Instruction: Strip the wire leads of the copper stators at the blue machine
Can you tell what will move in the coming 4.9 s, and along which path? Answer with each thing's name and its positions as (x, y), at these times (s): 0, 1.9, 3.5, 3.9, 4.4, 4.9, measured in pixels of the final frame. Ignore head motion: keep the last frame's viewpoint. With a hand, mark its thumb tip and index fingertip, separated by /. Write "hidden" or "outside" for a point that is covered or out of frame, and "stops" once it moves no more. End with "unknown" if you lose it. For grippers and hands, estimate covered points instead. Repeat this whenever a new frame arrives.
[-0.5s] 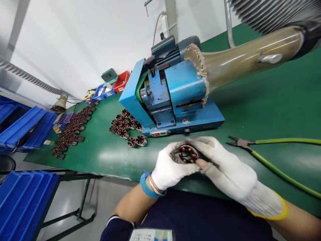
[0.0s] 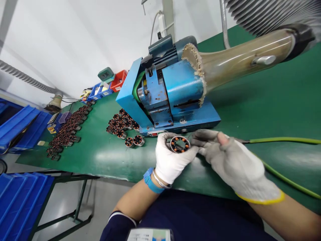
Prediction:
copper-wound stator: (180, 145) (188, 136) (187, 129) (183, 117) (190, 136) (187, 149)
left hand: (201, 147)/(179, 136) (202, 153)/(186, 122) unknown

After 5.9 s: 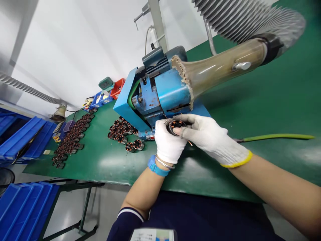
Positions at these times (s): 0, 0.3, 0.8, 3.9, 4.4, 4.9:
copper-wound stator: (178, 127) (172, 118) (180, 142) hidden hidden hidden
copper-wound stator: (130, 147) (130, 147) (130, 147) (162, 177) (191, 159) (191, 146)
left hand: (187, 127)/(172, 123) (184, 117)/(168, 118) (193, 140)/(174, 132) (168, 189)/(172, 184) (210, 170)/(189, 147) (204, 162)/(190, 134)

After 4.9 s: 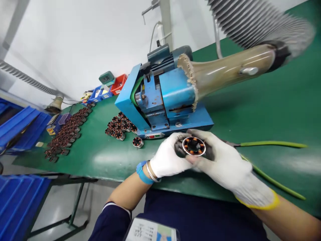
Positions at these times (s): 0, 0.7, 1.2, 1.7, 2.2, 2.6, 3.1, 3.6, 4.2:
copper-wound stator: (193, 147) (181, 117) (189, 140) (178, 121) (180, 144) (180, 148) (175, 145) (181, 149) (184, 131)
left hand: (202, 164)/(190, 136) (195, 126)/(181, 115) (190, 151)/(183, 131) (184, 130)/(178, 114) (189, 155)/(179, 134) (187, 154)/(178, 139) (186, 149)/(175, 136) (191, 156)/(181, 139) (201, 137)/(181, 122)
right hand: (184, 147)/(186, 129) (172, 120)/(179, 113) (179, 145)/(185, 128) (173, 121)/(174, 115) (180, 150)/(180, 134) (195, 139)/(198, 136) (191, 152)/(185, 136) (201, 139)/(205, 145) (182, 138)/(186, 124)

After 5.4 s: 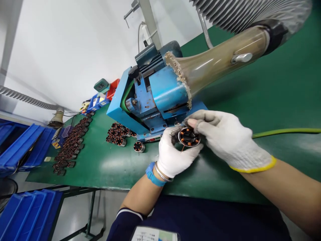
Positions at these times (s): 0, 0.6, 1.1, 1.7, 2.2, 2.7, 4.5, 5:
copper-wound stator: (189, 137) (180, 119) (175, 117) (175, 118) (183, 123) (183, 126) hidden hidden
copper-wound stator: (139, 147) (139, 147) (139, 147) (139, 147) (139, 147) (139, 147) (153, 159) (184, 161)
left hand: (206, 143)/(183, 130) (197, 122)/(174, 117) (193, 118)/(173, 116) (193, 120)/(171, 119) (199, 130)/(177, 118) (196, 139)/(181, 116) (160, 160)/(156, 158) (199, 178)/(178, 142)
right hand: (185, 118)/(191, 120) (168, 125)/(172, 120) (167, 121)/(177, 124) (166, 123)/(171, 121) (171, 129)/(176, 120) (179, 132)/(182, 118) (187, 177)/(184, 161) (187, 155)/(182, 149)

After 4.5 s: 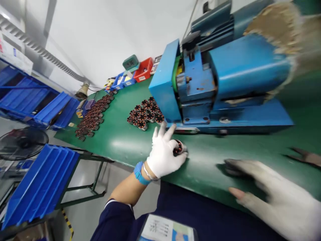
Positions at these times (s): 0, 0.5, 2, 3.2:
copper-wound stator: (179, 149) (234, 161) (232, 142) (226, 137)
left hand: (185, 153)/(180, 149) (239, 185)/(218, 138) (252, 155)/(225, 132) (263, 154)/(226, 129)
right hand: (217, 178)/(216, 161) (239, 155)/(222, 147) (232, 144)/(239, 127) (219, 159)/(233, 130)

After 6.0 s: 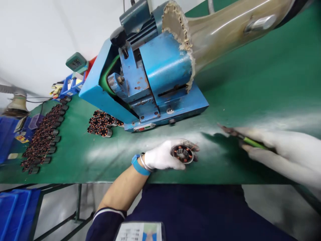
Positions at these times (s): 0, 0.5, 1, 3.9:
copper-wound stator: (183, 155) (170, 140) (174, 110) (187, 141)
left hand: (191, 172)/(198, 153) (168, 137)/(176, 136) (198, 114)/(175, 103) (192, 144)/(184, 134)

